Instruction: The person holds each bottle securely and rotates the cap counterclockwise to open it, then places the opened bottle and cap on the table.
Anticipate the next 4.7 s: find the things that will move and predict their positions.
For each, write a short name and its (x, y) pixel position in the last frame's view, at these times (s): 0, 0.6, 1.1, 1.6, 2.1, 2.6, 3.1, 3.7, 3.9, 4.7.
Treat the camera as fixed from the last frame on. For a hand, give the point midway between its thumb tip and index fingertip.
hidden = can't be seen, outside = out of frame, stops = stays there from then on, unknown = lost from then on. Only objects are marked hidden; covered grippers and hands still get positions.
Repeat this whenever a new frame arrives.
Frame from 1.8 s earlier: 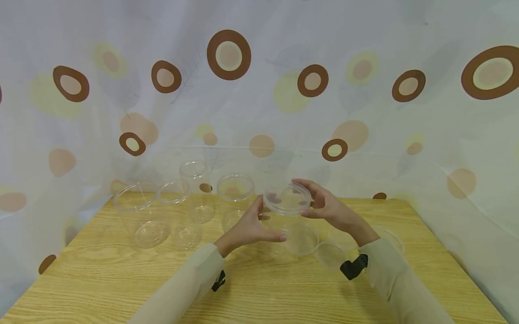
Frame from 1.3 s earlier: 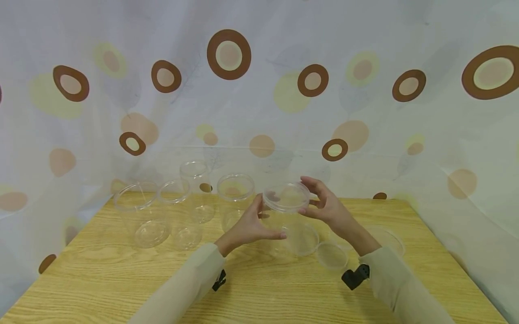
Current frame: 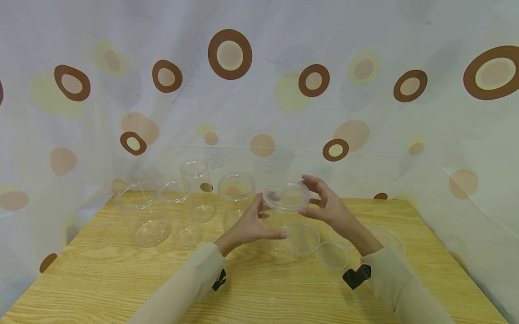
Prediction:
clear plastic jar: (283, 225) (284, 227) (283, 227) (284, 226) (283, 227) (282, 225) (283, 228) (283, 229) (282, 228) (269, 237)
clear round plastic lid: (286, 195) (288, 196) (288, 196) (289, 195) (288, 196) (286, 194) (288, 197) (291, 190) (299, 184) (329, 184)
left hand: (286, 209) (287, 210) (287, 211) (287, 210) (287, 210) (286, 209) (286, 211) (287, 213) (286, 214) (271, 221)
right hand: (305, 192) (302, 194) (305, 192) (302, 194) (302, 192) (301, 193) (299, 193) (303, 187) (308, 182) (331, 179)

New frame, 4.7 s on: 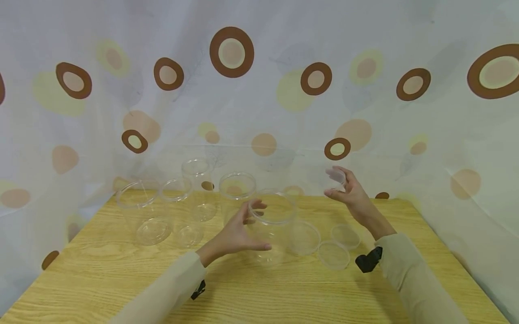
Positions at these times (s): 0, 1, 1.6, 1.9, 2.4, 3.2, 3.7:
clear plastic jar: (270, 236) (260, 237) stops
clear round plastic lid: (331, 183) (330, 202) (328, 206) (325, 209) (324, 214) stops
left hand: (272, 220) (263, 225) (262, 227) (261, 226) (260, 227) (248, 222) (230, 198)
right hand: (333, 178) (328, 198) (324, 197) (320, 201) (318, 206) (326, 195) (340, 181)

